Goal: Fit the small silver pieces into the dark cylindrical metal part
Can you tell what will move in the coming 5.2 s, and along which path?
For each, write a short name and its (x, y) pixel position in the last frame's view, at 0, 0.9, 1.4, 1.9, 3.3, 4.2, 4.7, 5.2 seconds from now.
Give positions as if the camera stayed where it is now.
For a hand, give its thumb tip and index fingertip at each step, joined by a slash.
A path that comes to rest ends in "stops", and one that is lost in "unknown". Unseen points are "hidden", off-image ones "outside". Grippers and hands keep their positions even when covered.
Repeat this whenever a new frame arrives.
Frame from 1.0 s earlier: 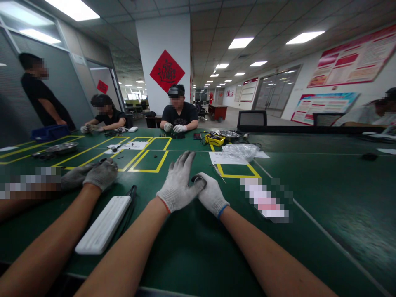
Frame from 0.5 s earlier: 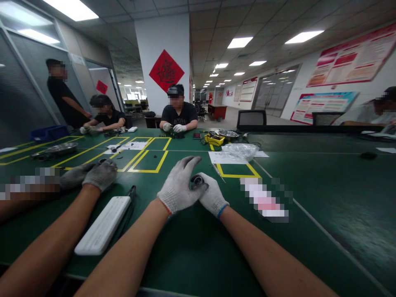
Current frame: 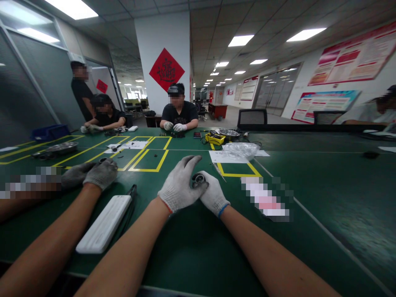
left hand: (203, 183)/(201, 157) (202, 183)/(203, 165) (201, 179)/(201, 171) stops
right hand: (196, 184)/(193, 181) (195, 184)/(192, 179) (195, 179)/(193, 174) (198, 180)/(195, 171) (197, 176)/(199, 179) (195, 178)/(195, 177) unknown

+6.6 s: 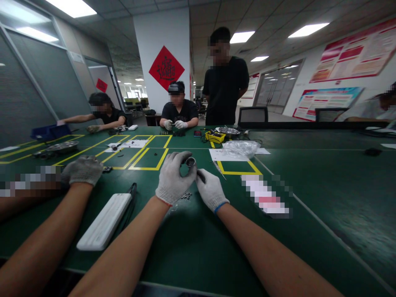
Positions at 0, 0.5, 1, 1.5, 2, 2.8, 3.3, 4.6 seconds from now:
dark cylindrical metal part: (189, 165) (188, 164) (185, 163) (175, 169) (173, 170) (173, 170) (174, 170) (196, 172)
left hand: (191, 165)/(192, 156) (194, 167)/(192, 159) (192, 164)/(191, 161) (174, 172)/(175, 165) (172, 172)/(172, 168) (173, 171)/(172, 167) (174, 170)/(172, 167) (199, 175)/(197, 169)

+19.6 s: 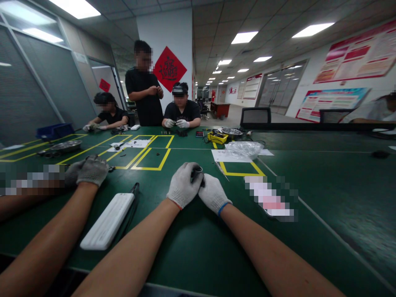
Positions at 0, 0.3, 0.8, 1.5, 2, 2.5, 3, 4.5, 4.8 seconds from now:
left hand: (199, 174)/(199, 170) (198, 174)/(199, 168) (199, 173)/(198, 166) (199, 175)/(197, 161) (198, 173)/(196, 160) (197, 171)/(193, 158) (198, 171)/(196, 161) stops

